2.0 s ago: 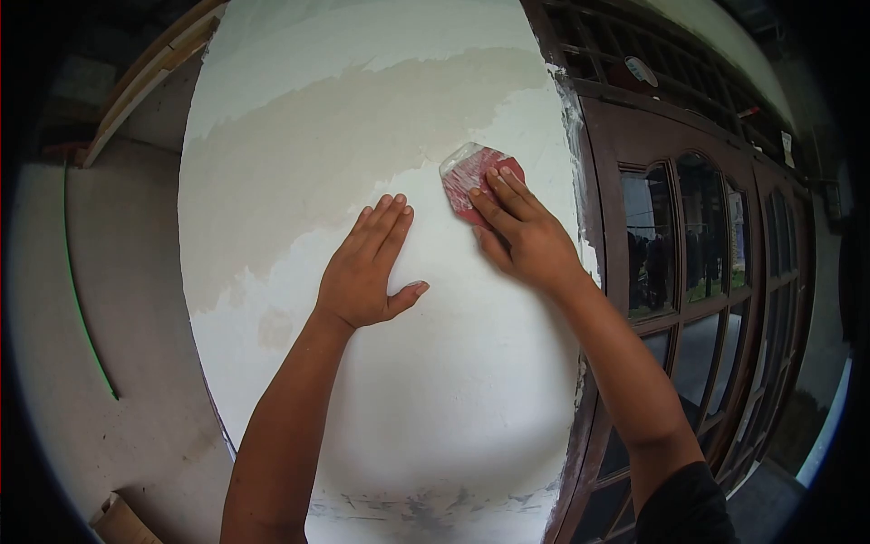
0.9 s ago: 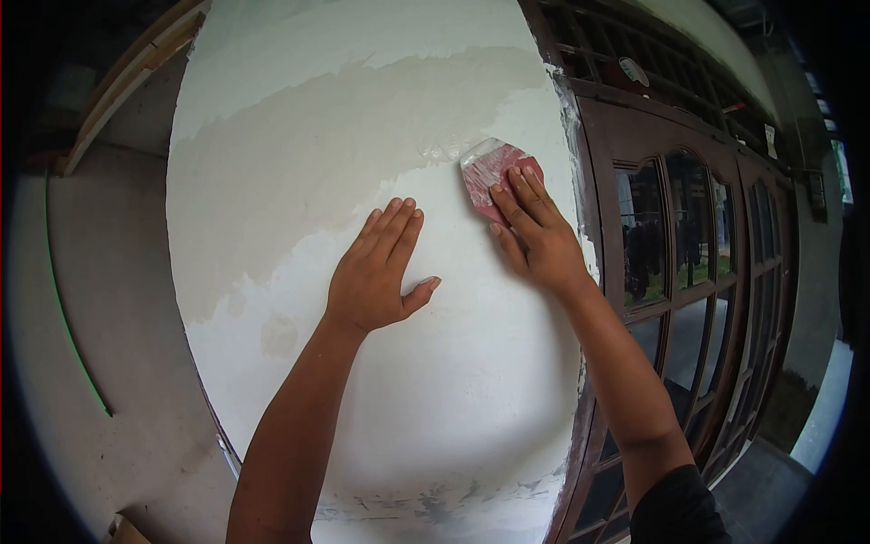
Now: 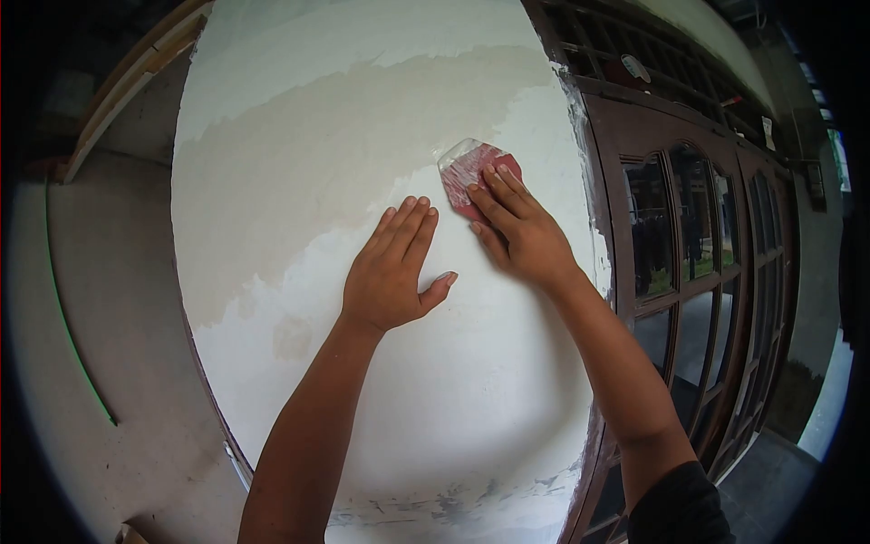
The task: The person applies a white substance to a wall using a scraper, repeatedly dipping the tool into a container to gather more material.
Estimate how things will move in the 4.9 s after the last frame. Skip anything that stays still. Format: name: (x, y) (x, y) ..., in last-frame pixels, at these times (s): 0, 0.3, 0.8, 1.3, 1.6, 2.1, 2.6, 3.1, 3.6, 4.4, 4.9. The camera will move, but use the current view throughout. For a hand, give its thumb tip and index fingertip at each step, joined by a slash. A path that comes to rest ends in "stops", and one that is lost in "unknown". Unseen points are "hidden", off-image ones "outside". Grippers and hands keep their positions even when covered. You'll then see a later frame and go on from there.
red plastic scraper: (477, 177) (472, 151) (516, 144) (526, 145) (507, 139) (501, 139) (468, 143) (485, 141) (488, 146) (505, 128) (535, 120)
right hand: (476, 220)/(472, 185) (475, 201)/(471, 165) (534, 169)/(536, 149) (540, 135)/(543, 145) (530, 127)/(533, 138) (524, 126)/(533, 136) (494, 129)/(507, 127) (509, 128)/(521, 127) (512, 133)/(522, 134) (528, 114)/(529, 117) (551, 107)/(551, 113)

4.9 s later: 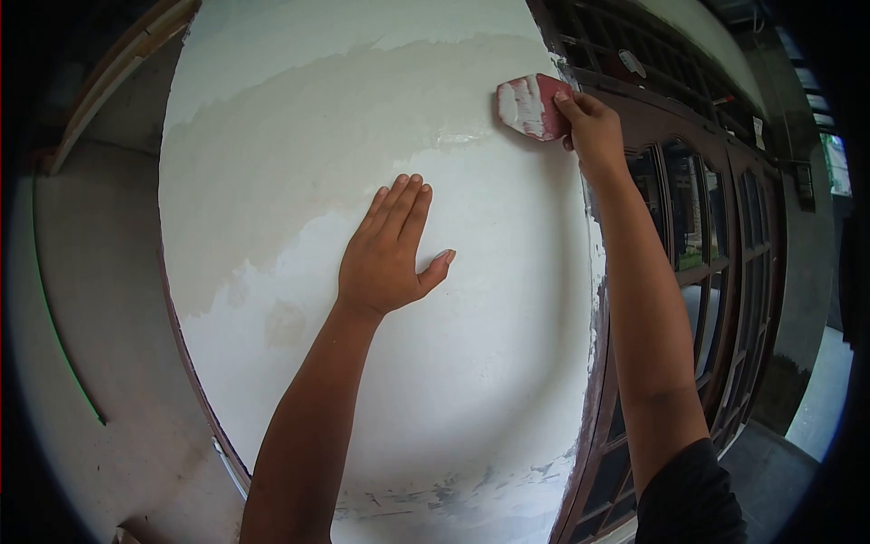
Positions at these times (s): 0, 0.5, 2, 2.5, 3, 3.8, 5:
red plastic scraper: (534, 107) (500, 87) (489, 114) (519, 125) (552, 131) (513, 125) (468, 261)
right hand: (551, 95)/(550, 102) (514, 75)/(517, 84) (516, 101)/(514, 108) (543, 113)/(540, 118) (568, 120)/(564, 125) (538, 113)/(533, 120) (498, 250)/(492, 249)

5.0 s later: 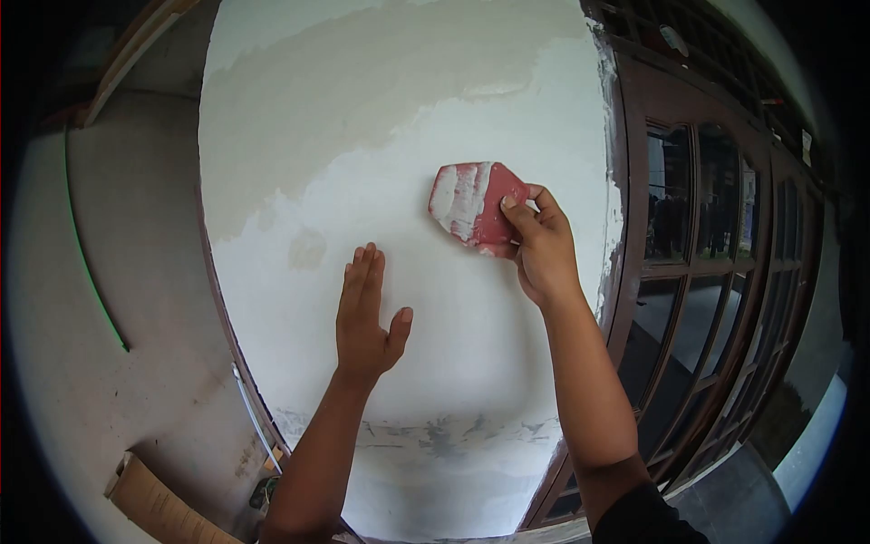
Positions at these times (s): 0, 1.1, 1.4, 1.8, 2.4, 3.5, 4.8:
red plastic scraper: (478, 204) outside outside outside outside outside outside
left hand: (409, 305)/(379, 253) outside outside outside outside outside outside
right hand: (508, 197)/(504, 196) (301, 543)/outside outside outside outside outside outside

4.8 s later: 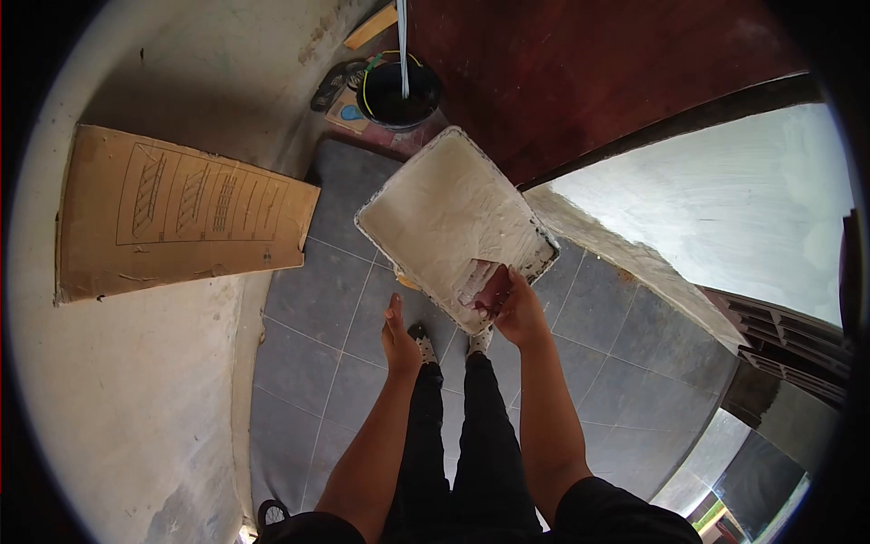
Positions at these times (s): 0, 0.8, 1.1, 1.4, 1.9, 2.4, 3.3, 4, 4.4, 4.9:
red plastic scraper: (485, 287) (807, 315) hidden hidden hidden hidden hidden hidden hidden hidden
right hand: (512, 268)/(490, 268) (830, 326)/(814, 302) unknown

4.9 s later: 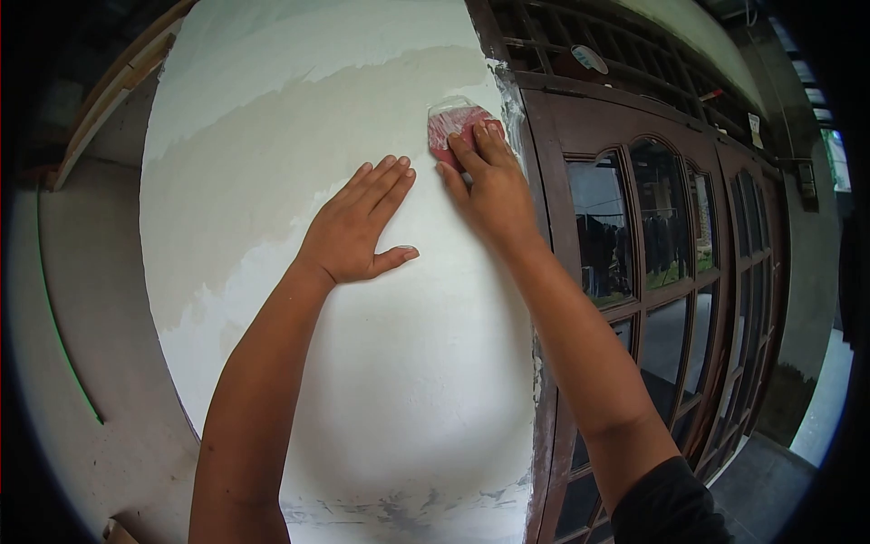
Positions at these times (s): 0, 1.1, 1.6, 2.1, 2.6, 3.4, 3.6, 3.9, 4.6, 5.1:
red plastic scraper: (464, 136) (471, 149) (471, 146) (467, 146) (470, 139) (493, 89) (483, 90) (506, 101) (498, 90) (486, 82)
right hand: (445, 167)/(454, 138) (455, 175)/(466, 144) (457, 173)/(469, 143) (451, 179)/(464, 148) (454, 169)/(469, 139) (505, 88)/(509, 90) (504, 78)/(504, 90) (523, 93)/(531, 107) (514, 79)/(517, 93) (505, 73)/(512, 88)

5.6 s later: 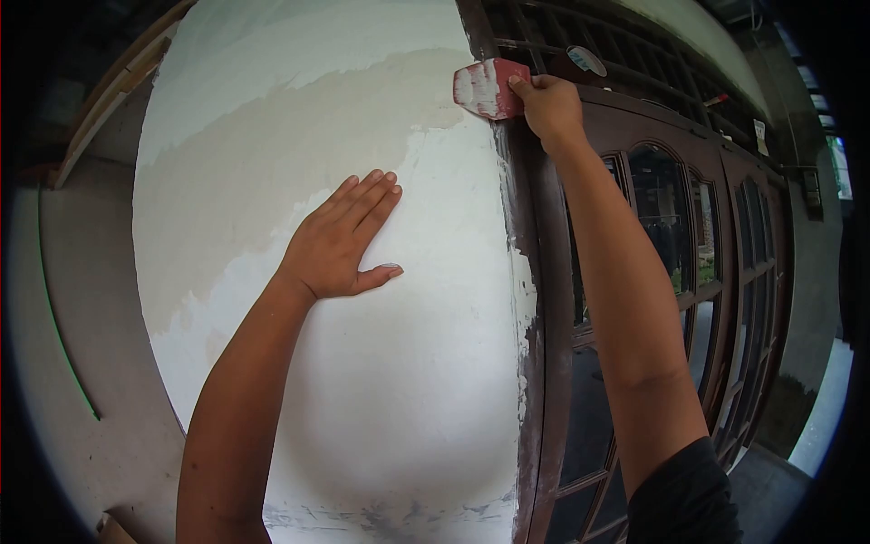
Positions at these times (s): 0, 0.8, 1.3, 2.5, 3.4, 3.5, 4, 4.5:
red plastic scraper: (492, 88) (470, 110) (456, 113) (470, 111) (483, 119) (496, 116) (512, 117) (504, 99)
right hand: (510, 78)/(518, 96) (491, 97)/(500, 108) (479, 98)/(489, 111) (485, 94)/(494, 104) (499, 108)/(510, 120) (512, 105)/(516, 120) (531, 101)/(534, 119) (526, 85)/(527, 101)

